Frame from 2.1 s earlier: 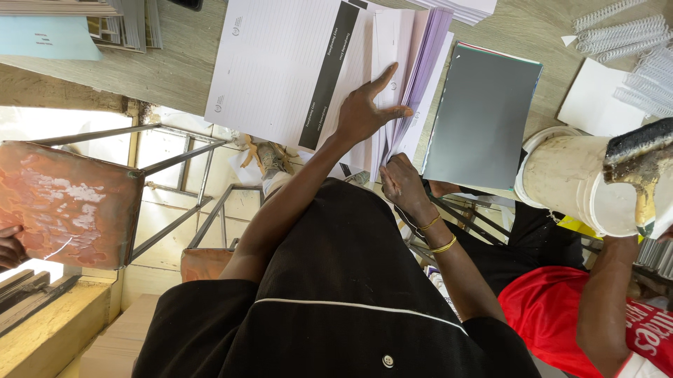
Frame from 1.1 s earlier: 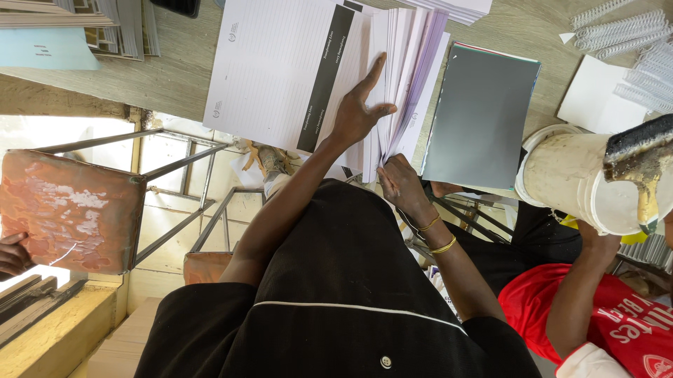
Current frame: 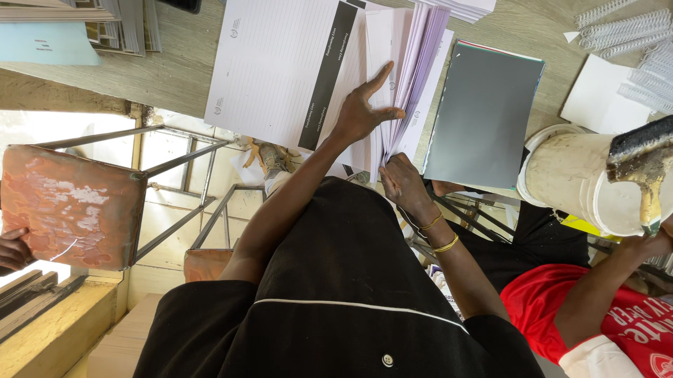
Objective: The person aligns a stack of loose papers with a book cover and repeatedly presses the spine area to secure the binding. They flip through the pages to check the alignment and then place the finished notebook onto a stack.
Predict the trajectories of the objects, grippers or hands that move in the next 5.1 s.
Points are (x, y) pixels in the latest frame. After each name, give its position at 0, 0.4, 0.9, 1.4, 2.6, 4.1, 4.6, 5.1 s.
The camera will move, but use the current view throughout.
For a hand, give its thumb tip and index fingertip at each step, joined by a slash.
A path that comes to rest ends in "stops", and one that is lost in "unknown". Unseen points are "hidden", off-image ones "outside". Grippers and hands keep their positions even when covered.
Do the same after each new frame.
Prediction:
left hand: (405, 113)/(390, 62) (403, 111)/(390, 62) (391, 103)/(407, 78) (404, 115)/(391, 67) (381, 107)/(373, 62) (257, 38)/(247, 30) (389, 77)/(388, 61) (381, 84)/(372, 49)
right hand: (381, 168)/(392, 183) (382, 169)/(391, 182) (379, 168)/(388, 180) (381, 169)/(390, 182) (402, 152)/(408, 161) (416, 106)/(425, 95) (377, 133)/(397, 98) (360, 132)/(385, 99)

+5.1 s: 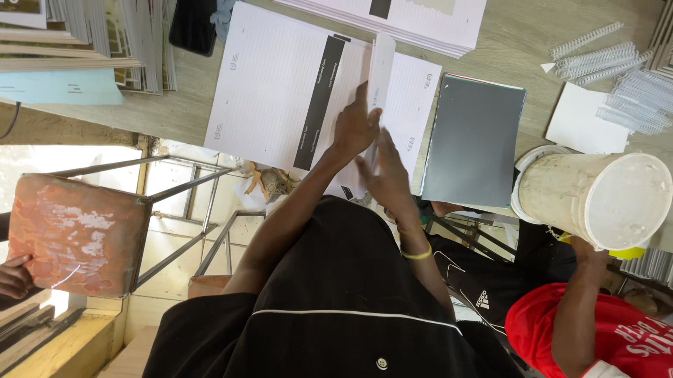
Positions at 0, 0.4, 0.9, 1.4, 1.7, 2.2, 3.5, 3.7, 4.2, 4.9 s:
left hand: (377, 111)/(368, 81) (365, 105)/(375, 83) (362, 107)/(377, 100) (354, 106)/(369, 100) (358, 109)/(374, 102) (361, 115)/(378, 96) (397, 136)/(380, 91) (395, 135)/(378, 92) stops
right hand: (360, 156)/(381, 125) (406, 184)/(410, 186) (402, 181)/(415, 179) (404, 177)/(396, 190) (409, 176)/(397, 197) (355, 176)/(357, 182) (377, 195)/(386, 204) stops

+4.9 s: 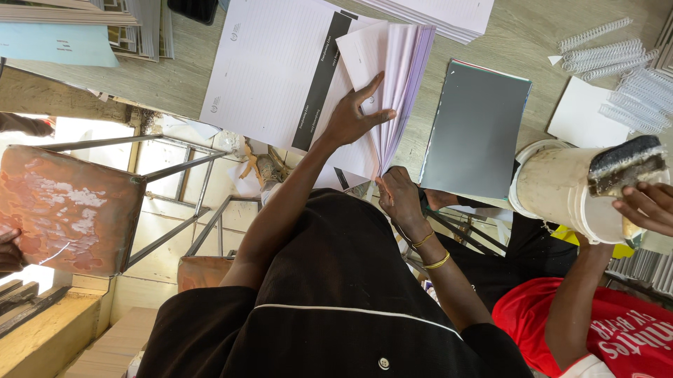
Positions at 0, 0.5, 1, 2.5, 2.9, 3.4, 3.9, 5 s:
left hand: (395, 114)/(382, 73) (390, 108)/(379, 64) (402, 124)/(379, 66) (383, 110)/(388, 75) (395, 122)/(382, 72) (395, 121)/(381, 72) (396, 123)/(382, 72) (384, 110)/(394, 83)

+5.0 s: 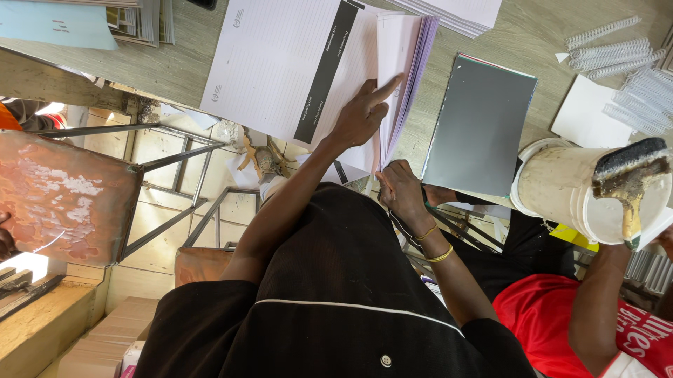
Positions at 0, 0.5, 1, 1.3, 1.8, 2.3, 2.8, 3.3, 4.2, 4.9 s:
left hand: (389, 103)/(400, 75) (401, 114)/(388, 65) (400, 111)/(387, 65) (390, 106)/(398, 72) (402, 114)/(390, 67) (400, 114)/(388, 69) (393, 106)/(402, 74) (402, 114)/(390, 70) (390, 107)/(400, 75) (404, 117)/(393, 73)

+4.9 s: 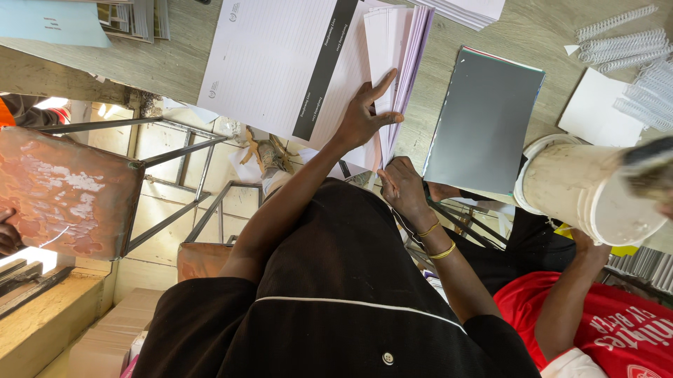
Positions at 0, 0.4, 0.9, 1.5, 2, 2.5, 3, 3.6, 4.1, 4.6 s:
left hand: (404, 115)/(392, 70) (403, 114)/(393, 70) (402, 111)/(394, 70) (404, 117)/(393, 74) (405, 116)/(395, 73) (405, 116)/(395, 73) (404, 115)/(394, 73) (392, 112)/(380, 61) (355, 94)/(350, 71) (251, 53)/(211, 28)
right hand: (380, 171)/(390, 183) (381, 170)/(391, 183) (382, 171)/(393, 185) (377, 172)/(389, 182) (380, 171)/(390, 183) (379, 171)/(390, 182) (379, 171)/(390, 182) (417, 149)/(410, 154) (419, 95)/(420, 90) (415, 108)/(418, 101)

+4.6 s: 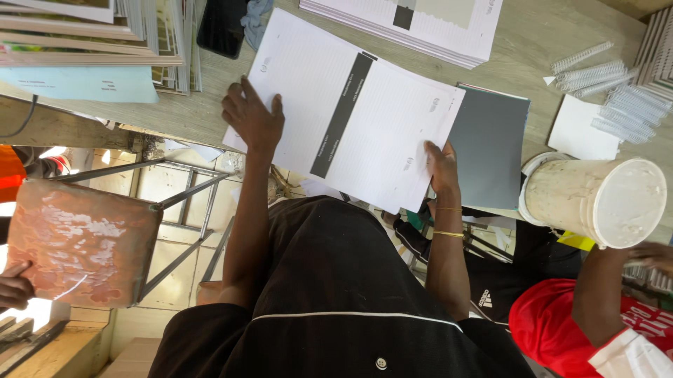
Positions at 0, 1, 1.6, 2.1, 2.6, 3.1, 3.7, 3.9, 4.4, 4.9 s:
stack of lined sheets with black center stripe: (342, 116) (377, 100) (387, 107) (389, 81) (398, 104) (400, 116) (389, 110) (391, 117) (387, 102) (352, 127)
left hand: (276, 99)/(242, 80) (284, 69)/(278, 91) (278, 77)/(266, 72) (284, 85)/(283, 75) (263, 74)/(268, 76) (306, 81)/(283, 40) (317, 101)/(272, 37) (318, 80)/(295, 34) (330, 95)/(327, 85) (288, 59)/(279, 63)
right hand: (427, 137)/(428, 131) (466, 143)/(457, 142) (473, 170)/(478, 155) (454, 171)/(462, 157) (503, 143)/(516, 126) (525, 155)/(521, 127) (506, 133)/(510, 132) (508, 141)/(513, 142) (480, 142)/(469, 154) (441, 103)/(440, 115)

